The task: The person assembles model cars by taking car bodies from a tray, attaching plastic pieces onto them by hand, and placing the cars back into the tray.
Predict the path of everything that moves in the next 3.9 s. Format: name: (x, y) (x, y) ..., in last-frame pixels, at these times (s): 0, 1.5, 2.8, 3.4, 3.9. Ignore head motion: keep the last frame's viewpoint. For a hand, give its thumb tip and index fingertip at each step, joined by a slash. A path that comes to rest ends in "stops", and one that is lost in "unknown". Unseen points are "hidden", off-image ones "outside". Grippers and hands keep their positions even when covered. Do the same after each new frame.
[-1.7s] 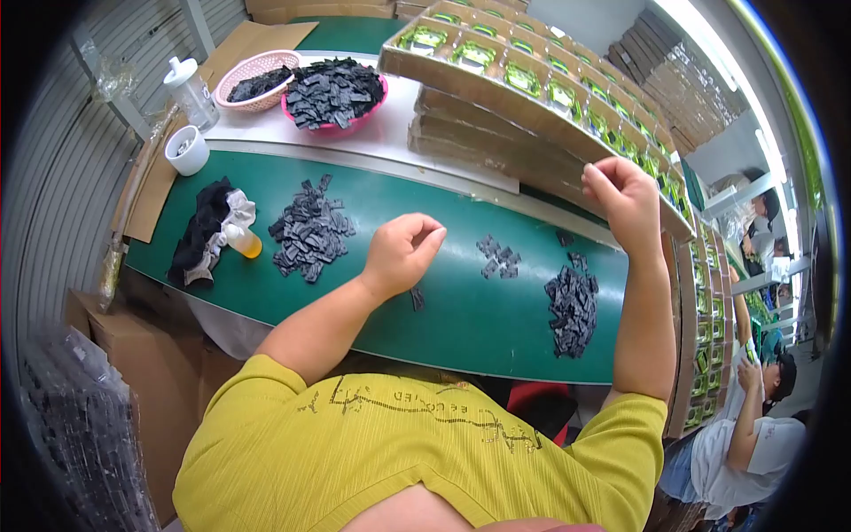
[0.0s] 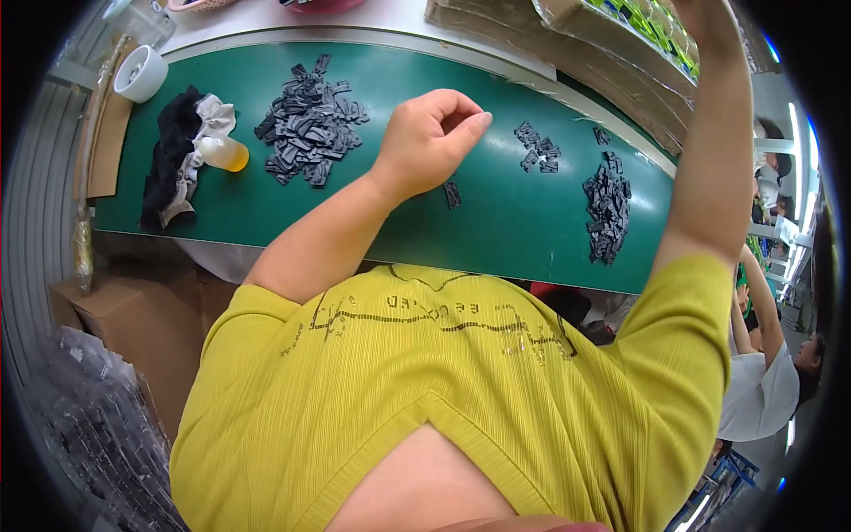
green model car body: hidden (487, 251) (511, 220) (489, 216) (484, 214)
small black plastic piece: hidden (554, 177) (543, 207) (490, 204) hidden
left hand: (483, 119)/(478, 119) (498, 209)/(502, 192) (491, 232)/(501, 192) (471, 205)/(472, 190) (472, 202)/(471, 188)

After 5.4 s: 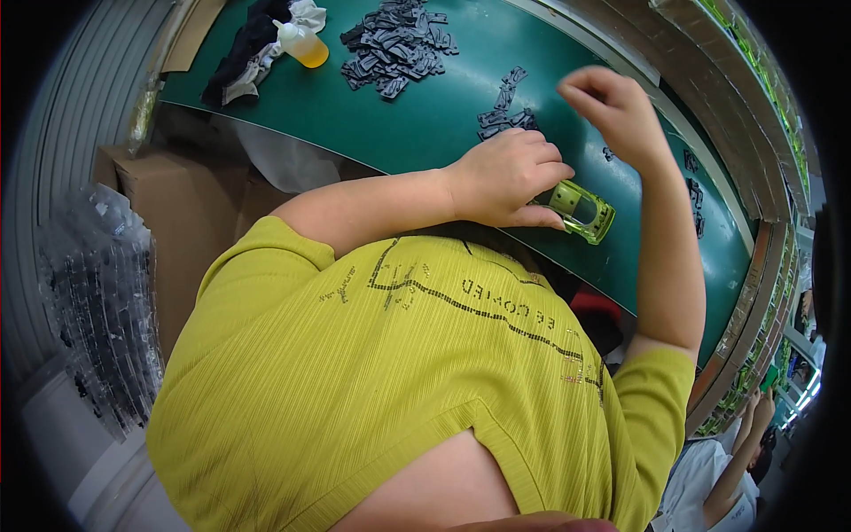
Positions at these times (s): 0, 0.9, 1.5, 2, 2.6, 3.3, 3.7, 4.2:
green model car body: (572, 207) (558, 199) (551, 197) (554, 194) (559, 204) (590, 168) (607, 150) (594, 179)
left hand: (554, 228)/(567, 176) (526, 200)/(567, 176) (525, 201)/(565, 176) (532, 208)/(536, 199) (534, 214)/(534, 214) (568, 187)/(569, 163) (614, 95)/(617, 97) (595, 113)/(590, 131)
right hand: (564, 105)/(560, 96) (568, 222)/(572, 213) (564, 217)/(557, 208) (554, 220)/(562, 212) (557, 229)/(558, 220) (608, 186)/(616, 163) (642, 144)/(638, 124) (614, 145)/(616, 138)

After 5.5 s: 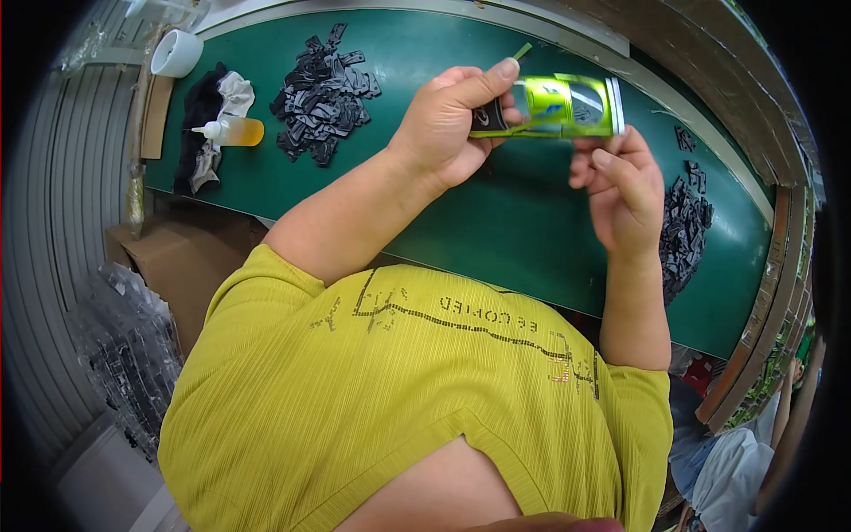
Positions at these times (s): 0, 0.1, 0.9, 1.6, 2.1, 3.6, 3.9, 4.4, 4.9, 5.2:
green model car body: (548, 106) (549, 98) (543, 94) (554, 106) (555, 123) outside hidden hidden hidden hidden
left hand: (501, 57)/(504, 82) (498, 55)/(502, 80) (498, 46)/(489, 68) (505, 52)/(491, 75) (517, 72)/(491, 88) (462, 48)/(493, 17) (513, 75)/(519, 62) (529, 92)/(532, 86) (539, 111)/(524, 62) (565, 221)/(621, 197)
right hand: (610, 149)/(605, 136) (592, 150)/(584, 123) (551, 156)/(567, 122) (535, 161)/(550, 147) (531, 163)/(532, 152) unknown

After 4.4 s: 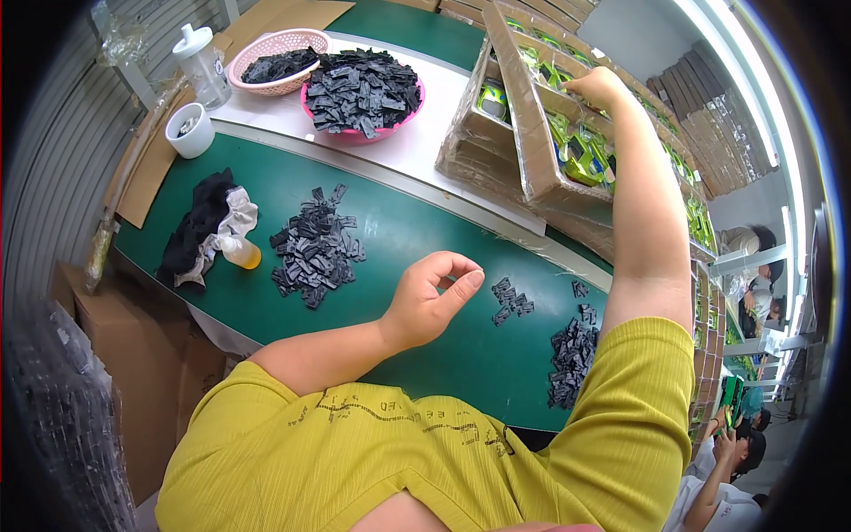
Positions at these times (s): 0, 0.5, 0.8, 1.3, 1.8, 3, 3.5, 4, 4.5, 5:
green model car body: hidden (693, 151) (514, 377) (480, 362) (475, 358) (467, 351) (469, 348) (468, 352) (471, 405) (436, 375)
small black plastic piece: hidden hidden hidden (526, 312) (521, 338) (477, 340) hidden hidden hidden hidden
left hand: (475, 279)/(476, 272) (480, 293)/(476, 259) (490, 363)/(530, 346) (465, 363)/(474, 333) (457, 341)/(465, 329) (466, 338)/(468, 327) (467, 333)/(466, 325) (461, 333)/(464, 326) (457, 381)/(450, 377) (425, 378)/(423, 347)
right hand: (563, 86)/(580, 89) (715, 162)/(674, 137) (530, 362)/(511, 354) (528, 316)/(533, 306) (529, 341)/(528, 336) (488, 348)/(488, 344) (490, 339)/(496, 333) (481, 339)/(491, 339) (489, 383)/(492, 374) (443, 316)/(460, 310)

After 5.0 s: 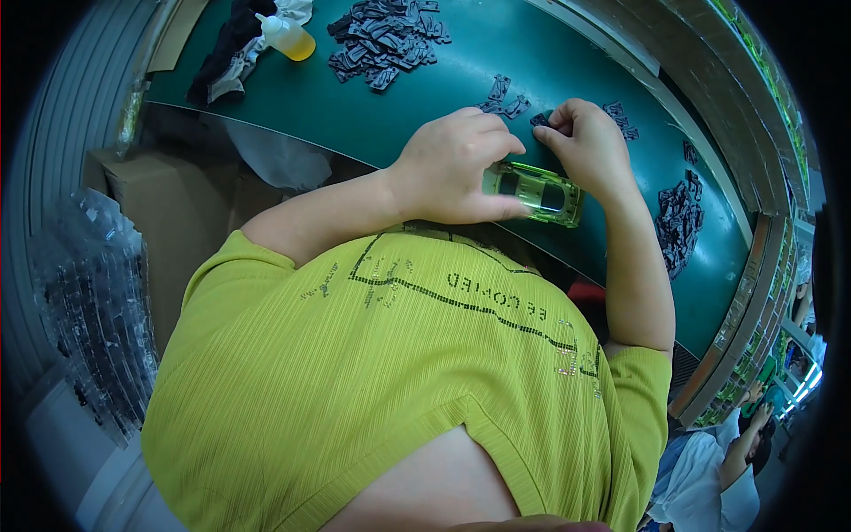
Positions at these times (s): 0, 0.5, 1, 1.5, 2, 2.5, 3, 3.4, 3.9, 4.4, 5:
green model car body: (529, 193) (530, 184) (527, 184) (530, 180) (535, 183) (580, 159) (612, 139) (595, 153) (586, 191) (589, 194) (604, 122)
small black plastic piece: (541, 120) (528, 199) hidden hidden hidden hidden hidden hidden hidden hidden hidden
left hand: (515, 195)/(517, 154) (499, 194)/(538, 157) (502, 190)/(541, 154) (506, 193)/(537, 163) (511, 197)/(514, 194) (565, 165)/(568, 152) (629, 92)/(608, 90) (612, 93)/(601, 100) (601, 110)/(605, 126) (601, 113)/(604, 132) (582, 63)/(591, 81)
right hand: (539, 130)/(559, 129) (545, 205)/(551, 198) (546, 206)/(542, 200) (544, 207)/(538, 197) (532, 213)/(541, 208) (599, 180)/(595, 153) (634, 142)/(627, 116) (615, 145)/(614, 127) (615, 159)/(616, 145) (616, 155)/(619, 149) (673, 140)/(671, 138)

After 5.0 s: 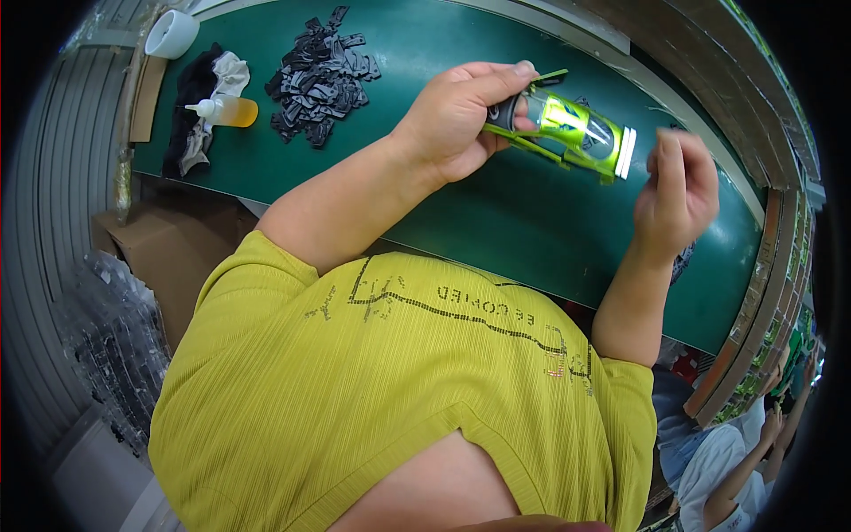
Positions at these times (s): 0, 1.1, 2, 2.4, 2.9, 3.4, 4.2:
green model car body: (562, 129) (555, 110) (559, 108) (570, 109) (573, 117) (551, 102) (566, 105)
left hand: (524, 65)/(542, 82) (504, 53)/(518, 57) (502, 53)/(518, 56) (505, 47)/(527, 47) (523, 64)/(539, 58) (512, 59)/(522, 52) (502, 63)/(523, 50)
right hand: (647, 137)/(645, 133) (525, 153)/(529, 143) (528, 155)/(536, 147) (557, 150)/(529, 136) (549, 146)/(521, 137) (534, 150)/(536, 136) (537, 162)/(553, 148)

